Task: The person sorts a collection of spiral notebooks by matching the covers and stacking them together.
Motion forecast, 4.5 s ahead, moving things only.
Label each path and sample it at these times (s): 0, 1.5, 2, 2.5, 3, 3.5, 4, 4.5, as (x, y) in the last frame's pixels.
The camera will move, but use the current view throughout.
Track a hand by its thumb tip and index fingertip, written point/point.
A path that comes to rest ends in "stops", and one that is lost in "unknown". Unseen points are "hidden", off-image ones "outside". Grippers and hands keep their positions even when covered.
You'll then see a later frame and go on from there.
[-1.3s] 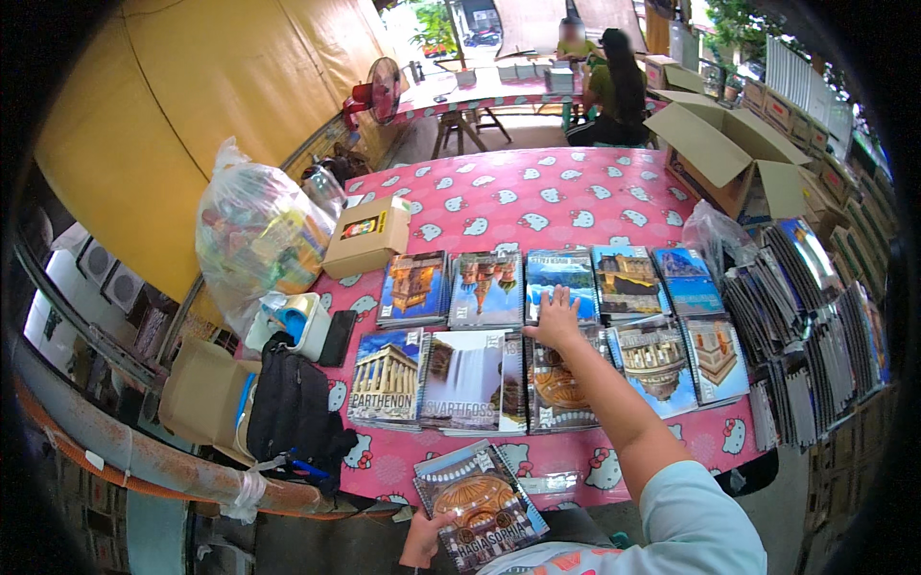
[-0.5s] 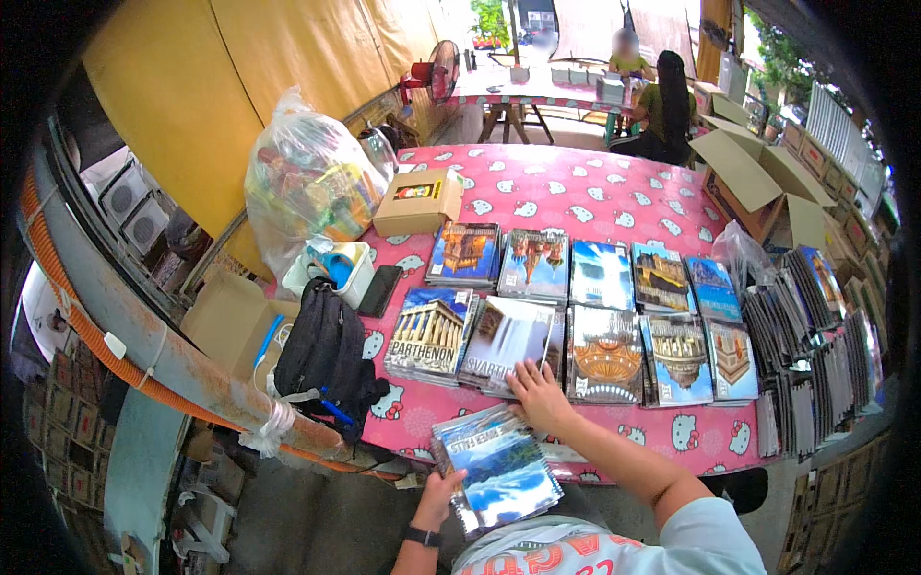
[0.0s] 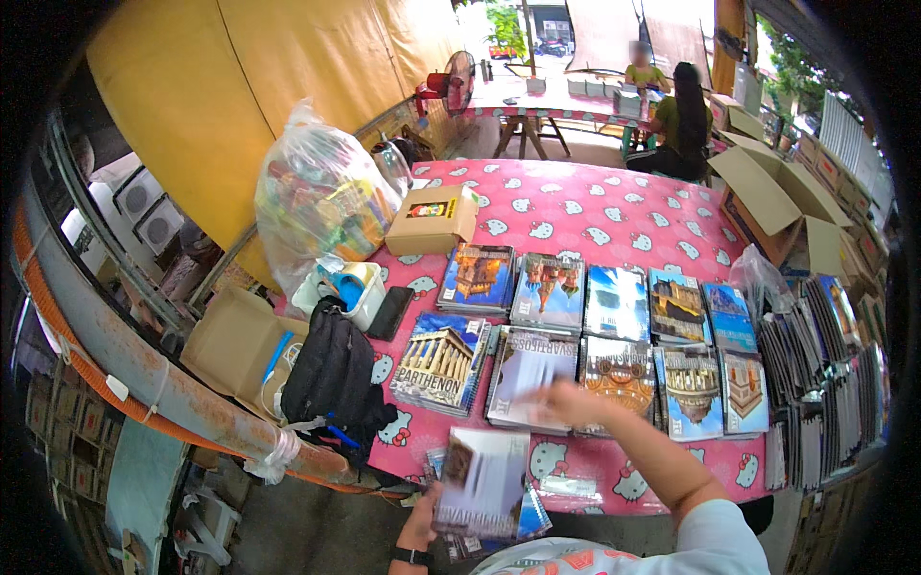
bundle of assorted spiral notebooks: (486, 499) (491, 494) (491, 502) (553, 519) (642, 517) (651, 510) (657, 502) (624, 523)
Parthenon notebook: (440, 359) (492, 506) hidden hidden hidden hidden hidden hidden
Belem Tower notebook: (476, 277) (486, 273) (499, 509) (553, 527) (654, 544) hidden hidden hidden
Arc de Triomphe notebook: (744, 391) (744, 391) (744, 391) (750, 396) (688, 493) (677, 508) hidden hidden
blue Ibiza coast notebook: (728, 316) (728, 316) (728, 316) (728, 316) (728, 316) (726, 317) (657, 503) (624, 542)
domed stone building notebook: (689, 391) (689, 391) (689, 391) (689, 391) (689, 391) (689, 391) (694, 389) (660, 474)
left hand: (443, 484)/(459, 485) (453, 493)/(456, 493) (453, 492)/(459, 487) (528, 504)/(526, 491) (619, 485)/(621, 486) (636, 503)/(616, 493) (638, 497)/(621, 486) (583, 515)/(581, 505)
right hand: (533, 409)/(523, 392) (494, 302)/(485, 284) (555, 466)/(546, 443) (730, 443)/(736, 408) (708, 493)/(699, 474) (702, 341)/(709, 332) (703, 423)/(700, 397) (705, 486)/(696, 484)

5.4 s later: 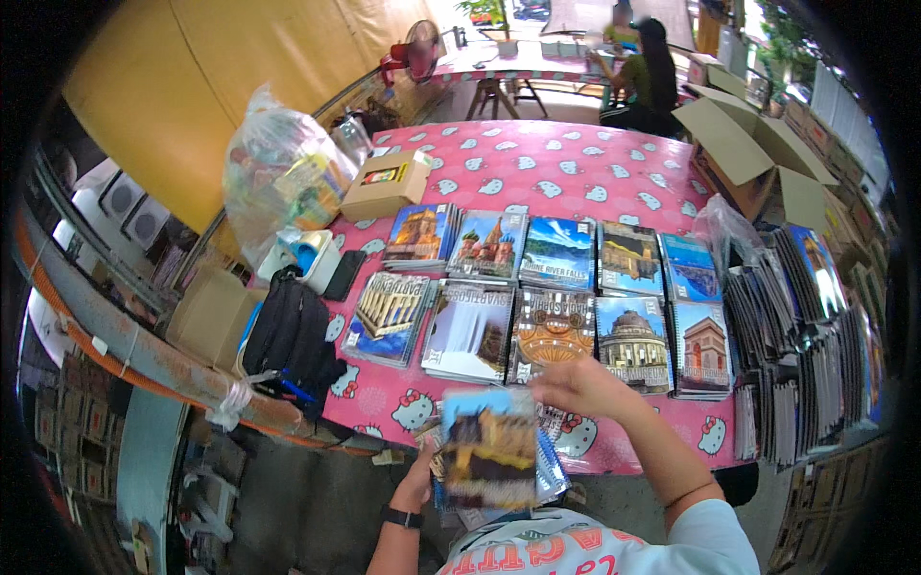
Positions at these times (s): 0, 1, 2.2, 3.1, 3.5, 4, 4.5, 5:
bundle of assorted spiral notebooks: (497, 463) (489, 452) (492, 452) (485, 447) (488, 461) (493, 445) (496, 447) (498, 451)
Hagia Sophia notebook: (554, 335) (569, 324) (494, 452) (490, 507) hidden hidden hidden hidden
Rhine River Falls notebook: (558, 253) (558, 253) (568, 247) (474, 435) (477, 454) (487, 498) (492, 505) (445, 452)
Svartifoss waterfall notebook: (469, 331) (469, 331) (469, 331) (467, 325) (469, 326) (484, 422) (485, 436) (498, 443)
left hand: (441, 447)/(449, 442) (456, 445)/(441, 430) (458, 449)/(443, 433) (456, 456)/(450, 433) (456, 454)/(450, 432) (455, 447)/(448, 429) (461, 458)/(444, 434) (462, 454)/(442, 427)
right hand: (549, 398)/(541, 377) (603, 355)/(595, 340) (554, 283)/(563, 271) (472, 361)/(471, 319) (489, 365)/(482, 344) (488, 316)/(484, 299) (490, 250)/(489, 244) (495, 282)/(503, 260)

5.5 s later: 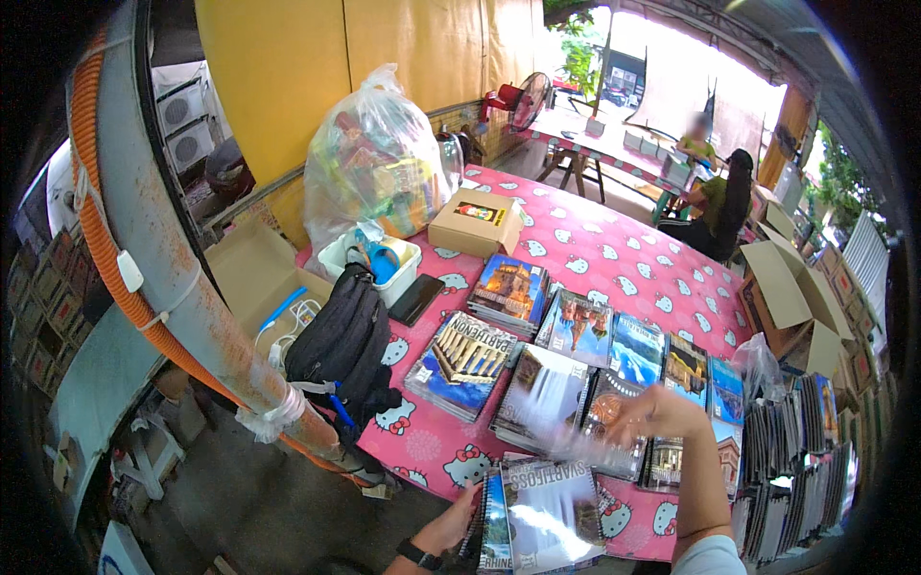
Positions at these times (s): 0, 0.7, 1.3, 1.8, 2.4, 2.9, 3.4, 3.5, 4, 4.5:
bundle of assorted spiral notebooks: (540, 520) (533, 523) (538, 513) (548, 522) (523, 516) (520, 515) (577, 508) (584, 501) (578, 519) (565, 525)
Saint Basil's Cathedral notebook: (583, 437) (529, 520) hidden hidden hidden hidden hidden hidden hidden hidden
Parthenon notebook: (462, 364) (464, 363) (534, 513) (548, 518) hidden hidden hidden hidden hidden hidden
Belem Tower notebook: (509, 292) (509, 292) (509, 292) (518, 293) (523, 502) (521, 503) hidden hidden hidden hidden
left hand: (481, 488)/(495, 490) (511, 508)/(497, 491) (502, 501)/(501, 488) (518, 525)/(481, 490) (482, 502)/(480, 492) (474, 496)/(477, 493) (485, 550)/(509, 452) (505, 531)/(516, 444) (547, 459)/(569, 462) (545, 442)/(557, 473)
right hand: (617, 421)/(609, 414) (481, 405)/(475, 391) (564, 468)/(540, 460) (523, 310)/(525, 303) (602, 502)/(617, 479) (574, 522)/(580, 503) (597, 570)/(627, 504) (607, 560)/(641, 498) (670, 499)/(648, 468) (649, 490)/(610, 488)

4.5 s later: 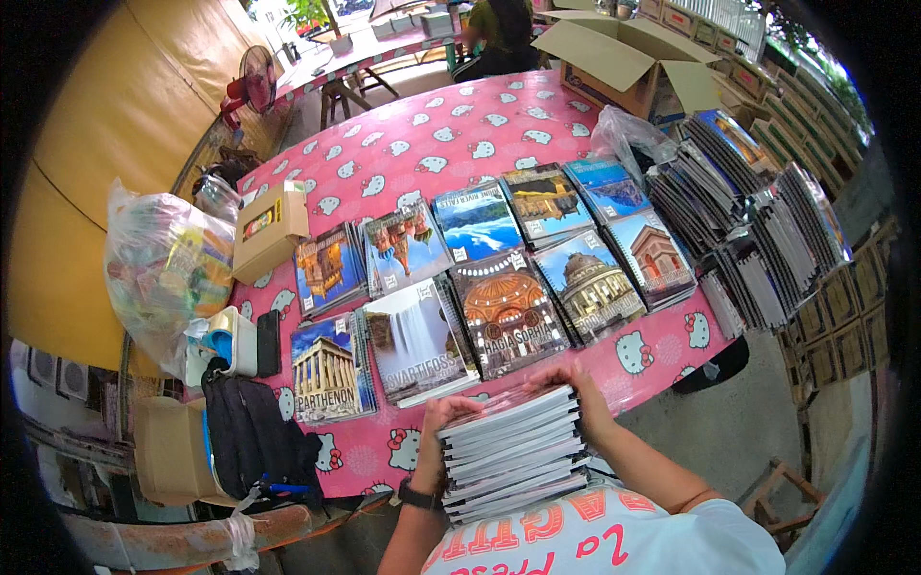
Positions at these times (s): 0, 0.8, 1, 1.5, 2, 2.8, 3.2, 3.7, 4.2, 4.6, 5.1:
bundle of assorted spiral notebooks: (512, 453) (496, 423) (498, 425) (505, 436) (498, 401) (500, 406) (508, 430) (515, 435) (499, 400) stops
left hand: (426, 400)/(472, 407) (410, 440)/(422, 409) (423, 444)/(424, 398) (454, 437)/(436, 388) (449, 425)/(419, 375) (470, 432)/(427, 372) (473, 465)/(447, 403) (476, 464)/(454, 401) (446, 418)/(425, 367) (449, 421)/(427, 369) (458, 424)/(430, 370)
right hand: (572, 365)/(534, 384) (576, 390)/(539, 352) (572, 398)/(540, 350) (585, 421)/(552, 363) (556, 396)/(561, 374) (556, 402)/(564, 388) (565, 422)/(563, 403) (562, 419)/(558, 397) (560, 410)/(556, 396) stops

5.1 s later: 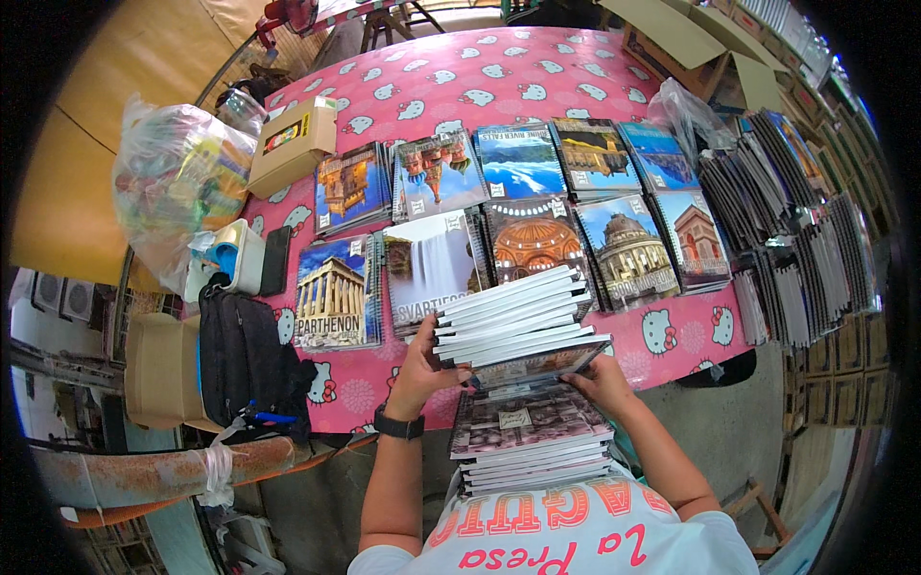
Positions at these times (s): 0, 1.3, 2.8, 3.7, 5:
bundle of assorted spiral notebooks: (515, 356) (511, 344) (509, 348) (505, 344) (515, 326)
left hand: (469, 372)/(448, 309) (464, 378)/(441, 307) (475, 378)/(452, 315) (478, 365)/(442, 294) (437, 359)/(433, 306)
right hand: (567, 377)/(569, 365) (596, 370)/(586, 351) (607, 371)/(603, 363) (469, 483)/(445, 460) (456, 373)/(429, 355)

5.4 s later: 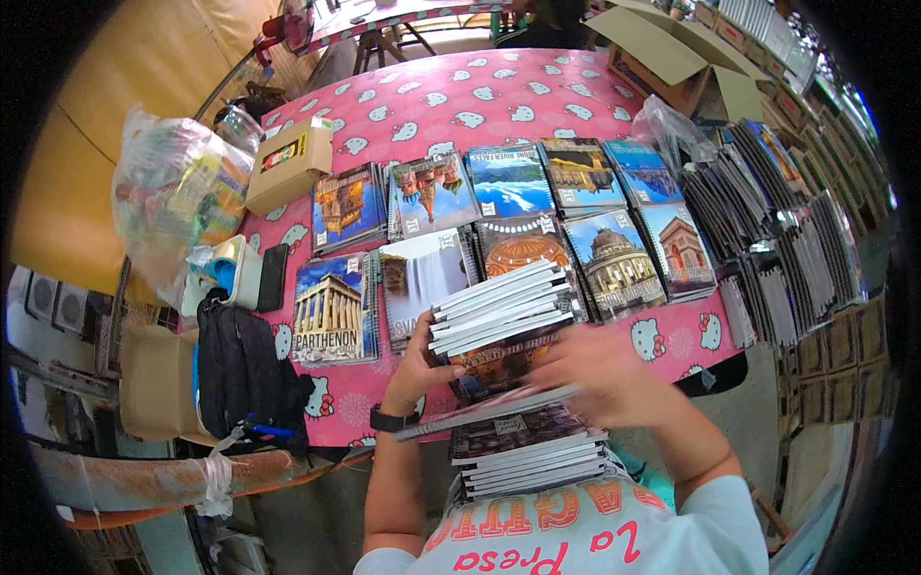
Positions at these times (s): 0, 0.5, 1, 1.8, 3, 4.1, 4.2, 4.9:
bundle of assorted spiral notebooks: (504, 345) (510, 374) (501, 386) (497, 366) (803, 125) (796, 145) (795, 146) (809, 142)
Belem Tower notebook: hidden hidden hidden hidden (807, 115) (798, 137) (797, 139) (814, 134)
left hand: (468, 369)/(448, 307) (461, 400)/(453, 333) (451, 456)/(467, 408) (461, 440)/(467, 397) (798, 79)/(792, 90) (778, 118)/(758, 89) (779, 118)/(760, 89) (822, 463)/(831, 456)
right hand: (556, 404)/(543, 386) (569, 392)/(565, 375) (572, 435)/(569, 329) (552, 416)/(556, 320) (837, 147)/(813, 150) (827, 148)/(804, 150) (826, 150)/(804, 152) (757, 269)/(748, 238)

